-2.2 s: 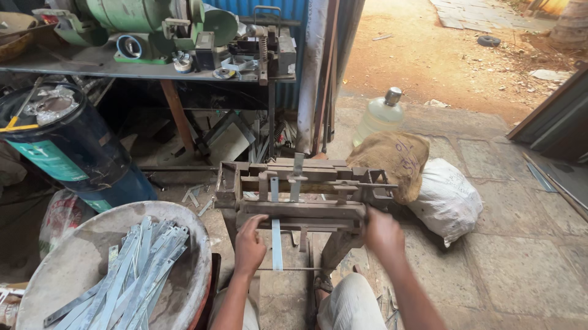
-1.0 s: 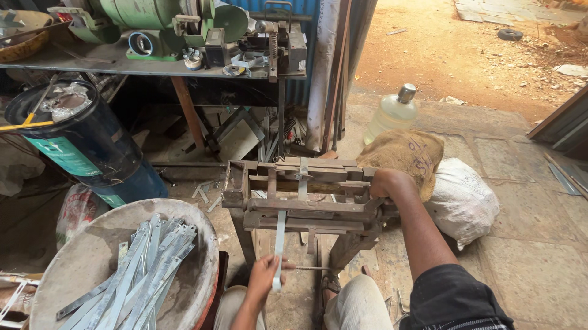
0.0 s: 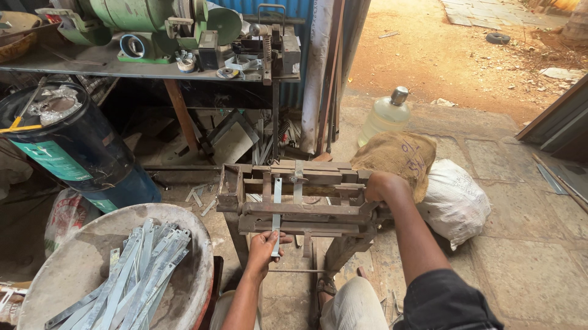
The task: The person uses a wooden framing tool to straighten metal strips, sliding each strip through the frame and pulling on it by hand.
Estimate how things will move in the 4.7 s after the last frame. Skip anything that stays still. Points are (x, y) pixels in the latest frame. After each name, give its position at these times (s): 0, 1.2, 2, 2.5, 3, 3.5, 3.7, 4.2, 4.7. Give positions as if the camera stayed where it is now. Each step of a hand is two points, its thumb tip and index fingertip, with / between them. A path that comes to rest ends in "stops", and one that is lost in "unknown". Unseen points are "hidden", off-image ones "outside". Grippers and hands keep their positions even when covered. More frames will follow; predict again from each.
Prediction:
left hand: (276, 232)/(284, 235) (274, 240)/(274, 234) outside/(422, 318) (364, 311)/(368, 282) (302, 288)/(311, 259) (253, 298)/(256, 275) outside outside (256, 295)/(264, 298)

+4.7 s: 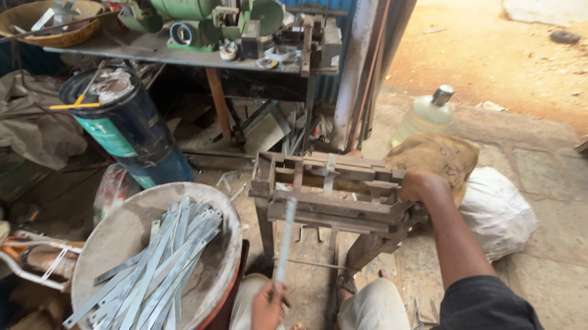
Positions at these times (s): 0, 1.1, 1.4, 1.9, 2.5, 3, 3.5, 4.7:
flat galvanized metal strip: (283, 259) (303, 222) (304, 222) (303, 224) (303, 222) (299, 227) (296, 262) (305, 210)
bending tool lever handle: (407, 198) (408, 196) (409, 196) (411, 208) (409, 232) (406, 197) stops
left hand: (280, 282)/(287, 285) (303, 220)/(311, 227) (304, 219)/(311, 226) (303, 220)/(310, 228) (288, 226)/(292, 210) (298, 240)/(294, 232) (300, 275)/(304, 285) (306, 220)/(312, 229)
right hand: (403, 200)/(409, 201) (404, 199)/(409, 203) (404, 199)/(409, 201) (401, 214)/(411, 210) (398, 232)/(407, 227) (401, 199)/(410, 204) stops

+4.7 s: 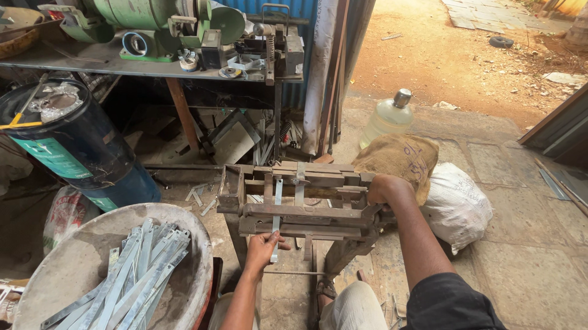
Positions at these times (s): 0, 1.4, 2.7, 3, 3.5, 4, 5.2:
flat galvanized metal strip: (277, 221) (276, 226) (407, 308) hidden hidden hidden hidden
bending tool lever handle: (375, 202) (372, 247) (373, 201) stops
left hand: (278, 232)/(285, 240) (257, 244)/(264, 244) outside outside (140, 326)/(117, 325) (126, 320)/(125, 322) (281, 244)/(285, 254)
right hand: (374, 203)/(379, 207) (366, 254)/(375, 247) (360, 193)/(371, 189) (356, 192)/(369, 188) (359, 192)/(372, 185) (360, 191)/(371, 185) (359, 194)/(375, 195)

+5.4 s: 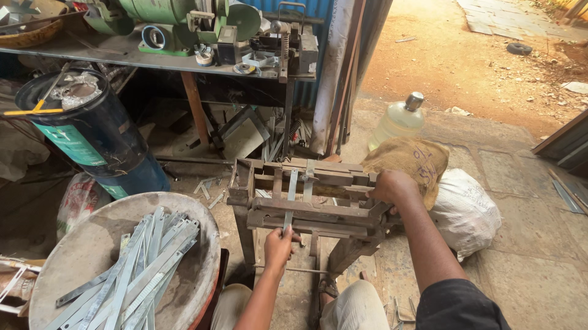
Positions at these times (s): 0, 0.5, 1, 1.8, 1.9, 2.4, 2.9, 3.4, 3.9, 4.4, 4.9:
flat galvanized metal strip: (288, 225) (281, 230) (284, 232) (284, 232) (284, 232) (284, 231) (283, 245) (284, 220) (267, 278) (277, 260) (285, 217)
bending tool lever handle: (384, 198) (384, 197) (385, 198) (385, 201) (386, 202) (386, 211) (375, 250) (380, 205) stops
left hand: (289, 227)/(294, 236) (281, 235)/(288, 242) (285, 228)/(292, 233) (286, 227)/(293, 231) (285, 227)/(292, 232) (286, 227)/(293, 230) (254, 233)/(258, 234) (290, 230)/(290, 220) (272, 283)/(279, 284) (276, 270)/(284, 281) (285, 226)/(293, 234)
right hand: (368, 193)/(383, 195) (367, 194)/(380, 194) (369, 195)/(383, 194) (373, 205)/(384, 202) (375, 206)/(384, 205) (375, 215)/(387, 214) (367, 254)/(378, 234) (382, 207)/(384, 207) (379, 210)/(384, 213) stops

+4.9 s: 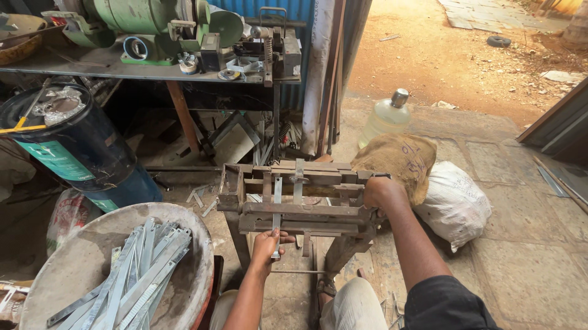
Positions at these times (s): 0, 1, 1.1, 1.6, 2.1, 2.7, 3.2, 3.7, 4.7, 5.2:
flat galvanized metal strip: (277, 218) (276, 216) (276, 216) (277, 215) (280, 219) (293, 242) hidden hidden hidden hidden
flat galvanized metal strip: hidden hidden hidden hidden hidden hidden hidden hidden outside (218, 277)
bending tool lever handle: (371, 202) (371, 203) (371, 203) (376, 215) (374, 235) (369, 201) stops
left hand: (278, 228)/(286, 234) (278, 228)/(285, 233) (277, 229)/(286, 233) (277, 227)/(286, 232) (259, 237)/(263, 233) (283, 270)/(290, 268) outside (222, 273)/(211, 266) (118, 315)/(111, 308) (219, 280)/(224, 283)
right hand: (368, 205)/(374, 206) (372, 205)/(374, 205) (372, 205)/(375, 206) (370, 214)/(375, 212) (376, 246)/(373, 220) (367, 204)/(376, 205) stops

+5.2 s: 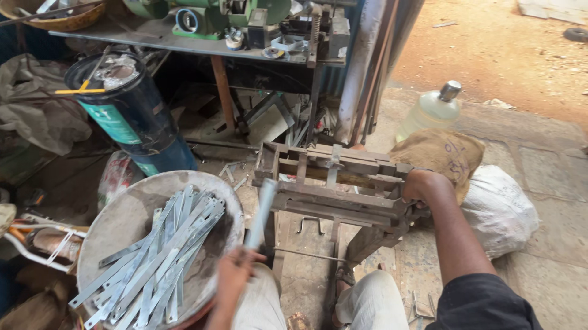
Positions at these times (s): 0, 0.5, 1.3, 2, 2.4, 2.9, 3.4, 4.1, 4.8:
flat galvanized metal strip: (250, 249) (298, 254) (309, 216) (307, 215) (314, 226) (317, 206) (281, 243) (304, 245) (312, 206)
bending tool lever handle: (408, 196) (412, 195) (411, 194) (414, 201) (410, 241) (418, 203) (415, 197) stops
left hand: (251, 252)/(255, 255) (299, 253)/(306, 256) (310, 213)/(317, 217) (309, 213)/(315, 215) (293, 213)/(298, 217) (309, 214)/(311, 201) (287, 244)/(282, 232) (303, 259)/(309, 262) (311, 221)/(316, 225)
right hand: (408, 199)/(414, 202) (408, 200)/(416, 202) (412, 198)/(416, 201) (409, 204)/(414, 207) (401, 248)/(409, 228) (413, 206)/(417, 209) (412, 201)/(420, 204) stops

